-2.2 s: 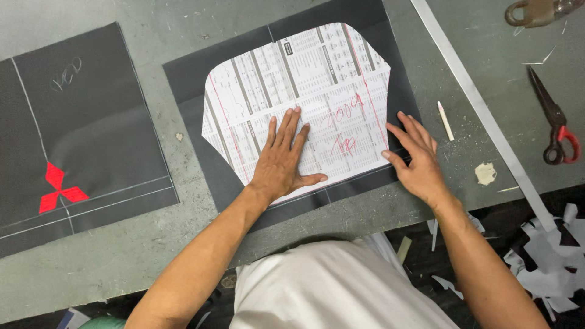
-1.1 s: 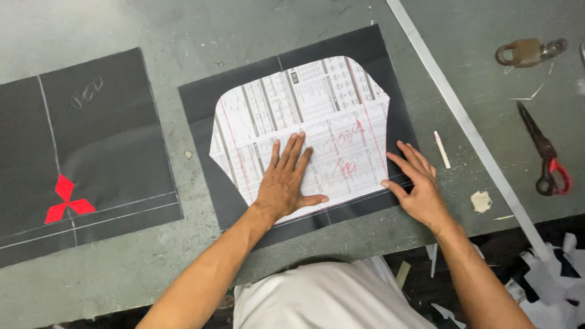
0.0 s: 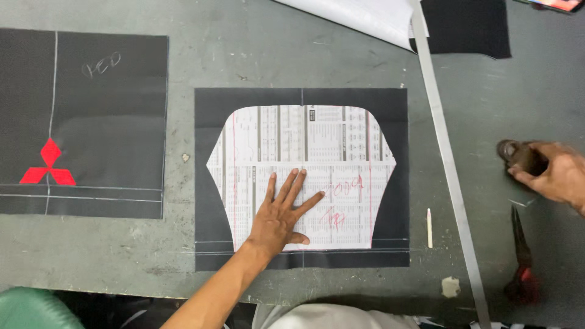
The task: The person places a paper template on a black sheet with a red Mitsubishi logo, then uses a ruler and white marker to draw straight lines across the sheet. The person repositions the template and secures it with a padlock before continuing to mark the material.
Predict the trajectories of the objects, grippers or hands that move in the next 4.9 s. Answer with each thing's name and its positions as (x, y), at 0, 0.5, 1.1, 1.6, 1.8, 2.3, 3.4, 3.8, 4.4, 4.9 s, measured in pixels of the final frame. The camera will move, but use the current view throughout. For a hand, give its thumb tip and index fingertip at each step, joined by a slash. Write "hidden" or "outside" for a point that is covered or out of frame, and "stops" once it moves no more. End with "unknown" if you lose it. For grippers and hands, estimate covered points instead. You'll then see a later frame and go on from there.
brass padlock: (523, 157) (302, 143) (278, 124) stops
printed paper template: (302, 175) (302, 175) (302, 175) (302, 175) (302, 175) (294, 166) (326, 181) (330, 179) stops
left hand: (309, 248)/(325, 194) (310, 247)/(324, 195) (288, 236)/(288, 186) (216, 227)/(207, 192) (216, 226)/(206, 192) (217, 227)/(206, 193) (328, 241)/(316, 213) (320, 237)/(314, 214) stops
right hand: (512, 173)/(534, 144) (305, 165)/(298, 131) (324, 197)/(322, 166) (347, 215)/(344, 186) (346, 215)/(349, 181) (338, 227)/(350, 177) (358, 231)/(357, 228) (355, 238)/(352, 229) stops

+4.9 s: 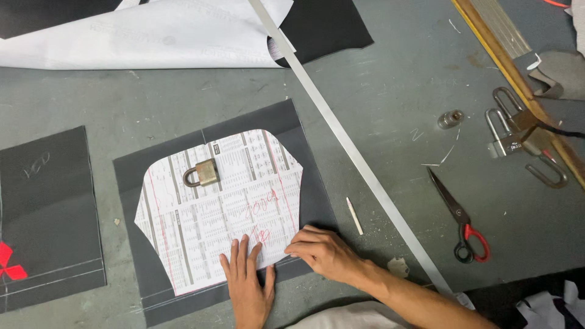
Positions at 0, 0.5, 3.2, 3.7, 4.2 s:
long-shackle steel padlock: (502, 135) (502, 135) (502, 135) (502, 135) (517, 142)
printed paper template: (220, 208) (218, 209) (233, 196) stops
right hand: (294, 255)/(287, 250) (294, 252)/(290, 248) (364, 224)/(361, 218) (500, 141)/(510, 128) (503, 158)/(514, 147)

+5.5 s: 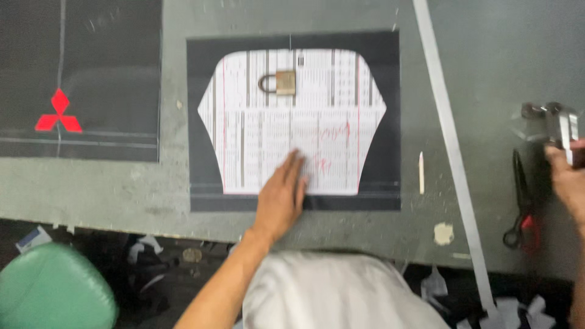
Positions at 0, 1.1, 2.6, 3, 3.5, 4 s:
long-shackle steel padlock: hidden (438, 156) (457, 161) stops
small metal socket: (533, 111) (533, 111) (533, 111) (522, 185) (338, 167) (335, 179)
left hand: (305, 185)/(300, 160) (291, 187)/(302, 167) (290, 189)/(308, 172) (292, 190)/(311, 174) (291, 192)/(309, 174) (267, 183)/(273, 161)

